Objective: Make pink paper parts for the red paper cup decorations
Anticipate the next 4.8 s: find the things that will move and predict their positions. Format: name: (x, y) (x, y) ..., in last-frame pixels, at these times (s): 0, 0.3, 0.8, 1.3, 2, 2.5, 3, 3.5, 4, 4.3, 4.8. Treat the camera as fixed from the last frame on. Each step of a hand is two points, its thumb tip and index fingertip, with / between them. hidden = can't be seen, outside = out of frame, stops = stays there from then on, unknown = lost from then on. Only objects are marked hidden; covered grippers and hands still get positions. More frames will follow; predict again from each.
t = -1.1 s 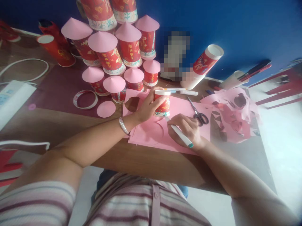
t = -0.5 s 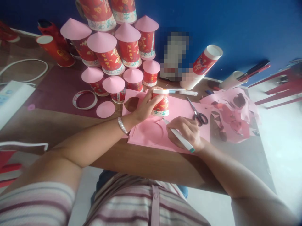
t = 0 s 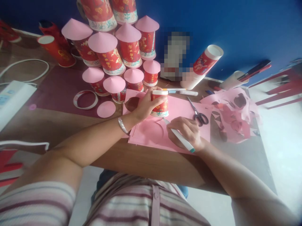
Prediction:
left hand: (167, 97)/(161, 92) (168, 97)/(161, 92) (168, 96)/(162, 92) (167, 97)/(161, 93) (164, 98)/(163, 91) (171, 101)/(164, 93) stops

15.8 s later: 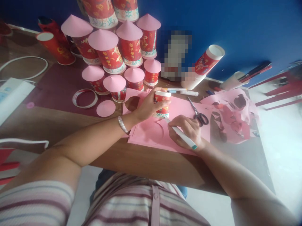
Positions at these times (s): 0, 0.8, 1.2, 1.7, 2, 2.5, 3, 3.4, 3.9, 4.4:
left hand: (170, 101)/(164, 93) (170, 103)/(164, 93) (171, 103)/(164, 93) (170, 102)/(165, 93) (170, 102)/(165, 93) (170, 102)/(165, 93) (170, 102)/(165, 93) (170, 102)/(165, 93) (170, 101)/(164, 93) (163, 96)/(165, 91)

